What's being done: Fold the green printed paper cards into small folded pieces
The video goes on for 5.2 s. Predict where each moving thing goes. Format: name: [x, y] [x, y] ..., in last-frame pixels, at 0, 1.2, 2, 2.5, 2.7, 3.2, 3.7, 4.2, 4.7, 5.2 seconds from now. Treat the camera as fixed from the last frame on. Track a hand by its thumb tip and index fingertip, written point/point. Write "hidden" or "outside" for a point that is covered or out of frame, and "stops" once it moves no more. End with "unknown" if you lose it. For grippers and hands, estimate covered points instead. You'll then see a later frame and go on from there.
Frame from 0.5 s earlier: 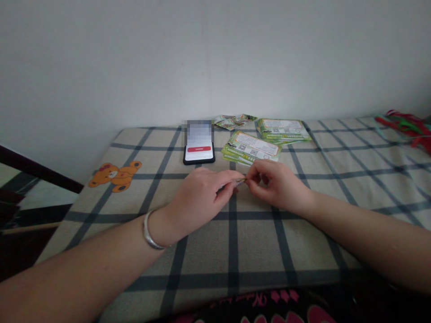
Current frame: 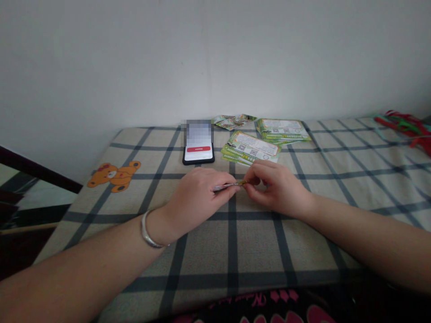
folded green printed paper card: [234, 184] [240, 167] [235, 167] [234, 174] [233, 175] [234, 180] [235, 177] [237, 176] [234, 181] [237, 181]
left hand: [236, 188]/[233, 190] [228, 178]/[230, 179] [228, 177]/[233, 165] [226, 178]/[237, 169] [229, 180]/[238, 170] [231, 180]/[233, 179] [231, 177]/[233, 177] [228, 181]/[233, 177] [235, 180]/[234, 178] [234, 185]/[235, 183]
right hand: [248, 187]/[249, 188] [258, 162]/[260, 163] [252, 169]/[249, 169] [247, 182]/[242, 179] [245, 188]/[242, 182] [243, 190]/[240, 185] [248, 181]/[244, 180] [251, 175]/[254, 173] [253, 181]/[251, 178] [253, 182]/[248, 179]

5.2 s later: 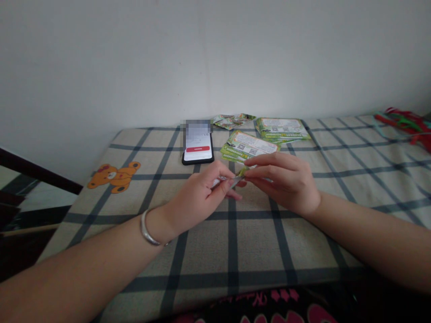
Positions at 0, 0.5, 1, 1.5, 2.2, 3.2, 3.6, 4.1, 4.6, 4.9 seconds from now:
left hand: [232, 183]/[233, 182] [234, 191]/[240, 189] [231, 188]/[232, 189] [234, 188]/[234, 187] [232, 187]/[236, 187] [232, 184]/[234, 184] [233, 180]/[235, 182] [235, 180]/[233, 185] [234, 181]/[233, 184] [236, 185]/[231, 189]
right hand: [252, 181]/[246, 177] [250, 182]/[250, 181] [251, 183]/[251, 181] [252, 182]/[252, 178] [250, 181]/[252, 180] [248, 180]/[254, 176] [249, 181]/[248, 183] [247, 185]/[246, 187] [247, 186]/[244, 185] [248, 188]/[247, 189]

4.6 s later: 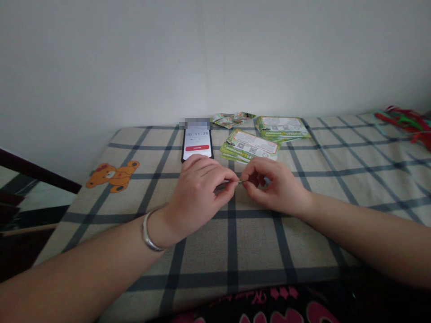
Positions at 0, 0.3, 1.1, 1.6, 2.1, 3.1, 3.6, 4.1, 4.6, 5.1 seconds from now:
right hand: [247, 185]/[244, 184] [248, 187]/[247, 188] [248, 181]/[249, 182] [241, 181]/[243, 184] [244, 175]/[245, 181] [245, 186]/[246, 188] [244, 190]/[245, 191] [246, 188]/[246, 188] [245, 185]/[244, 184] [246, 173]/[250, 175]

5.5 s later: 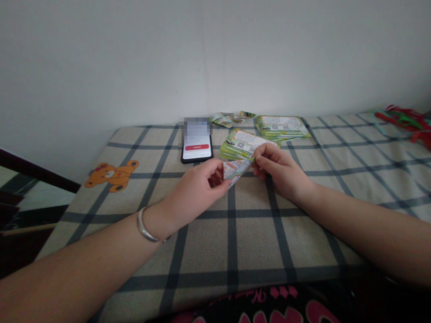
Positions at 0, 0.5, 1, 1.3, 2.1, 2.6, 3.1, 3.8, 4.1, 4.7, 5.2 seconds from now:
folded green printed paper card: [236, 169] [233, 166] [231, 169] [233, 171] [235, 171] [235, 175] [236, 176] [233, 175] [231, 177] [224, 192] [224, 193]
left hand: [232, 182]/[231, 175] [232, 180]/[225, 158] [231, 177]/[225, 162] [231, 175]/[234, 168] [228, 172]/[233, 166] [230, 176]/[235, 173] [230, 178]/[234, 175] [232, 179]/[235, 182] [233, 181]/[234, 182] [234, 182]/[235, 187] [235, 181]/[233, 188]
right hand: [254, 157]/[258, 160] [251, 160]/[258, 150] [240, 182]/[236, 175] [239, 186]/[236, 175] [246, 178]/[244, 177] [243, 179]/[244, 179] [244, 181]/[242, 178] [243, 180]/[239, 178] [243, 181]/[239, 178] [243, 188]/[238, 185] [244, 188]/[238, 188]

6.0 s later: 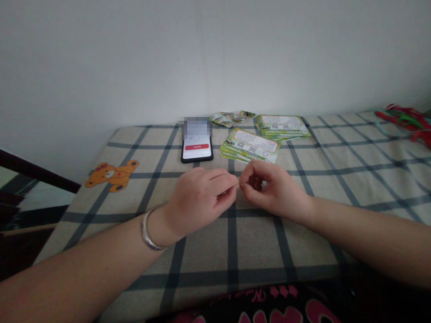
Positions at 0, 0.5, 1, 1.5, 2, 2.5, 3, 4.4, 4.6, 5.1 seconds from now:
folded green printed paper card: [238, 186] [238, 185] [237, 178] [238, 178] [239, 177] [240, 176] [238, 176] [233, 174] [235, 175] [239, 168]
left hand: [233, 186]/[231, 190] [233, 185]/[234, 191] [231, 179]/[236, 178] [228, 175]/[236, 176] [228, 174]/[235, 174] [235, 182]/[240, 176] [236, 180]/[241, 179] [230, 173]/[231, 165] [226, 170]/[228, 163] [227, 175]/[231, 165]
right hand: [244, 189]/[245, 189] [245, 189]/[244, 187] [243, 182]/[245, 179] [244, 184]/[243, 184] [246, 180]/[244, 177] [247, 175]/[246, 177] [242, 178]/[244, 178] [238, 184]/[239, 175] [239, 193]/[238, 171] [249, 171]/[248, 170]

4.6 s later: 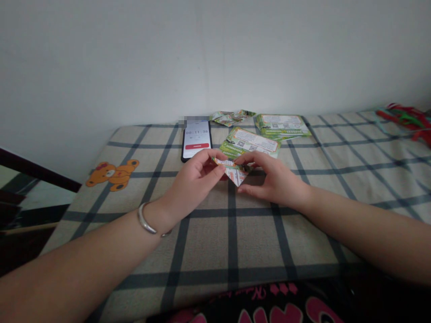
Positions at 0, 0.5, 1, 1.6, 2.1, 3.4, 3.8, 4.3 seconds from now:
folded green printed paper card: [234, 171] [238, 165] [234, 165] [236, 167] [237, 165] [235, 157] [235, 157] [232, 160]
left hand: [225, 167]/[227, 160] [226, 172]/[230, 163] [229, 178]/[231, 164] [227, 172]/[228, 171] [223, 166]/[227, 163] [221, 160]/[223, 155] [222, 164]/[224, 162] [219, 162]/[222, 155]
right hand: [238, 190]/[237, 168] [248, 168]/[247, 167] [245, 161]/[249, 166] [243, 167]/[248, 169] [242, 167]/[244, 154] [245, 164]/[249, 155] [250, 164]/[251, 160] [246, 170]/[247, 166]

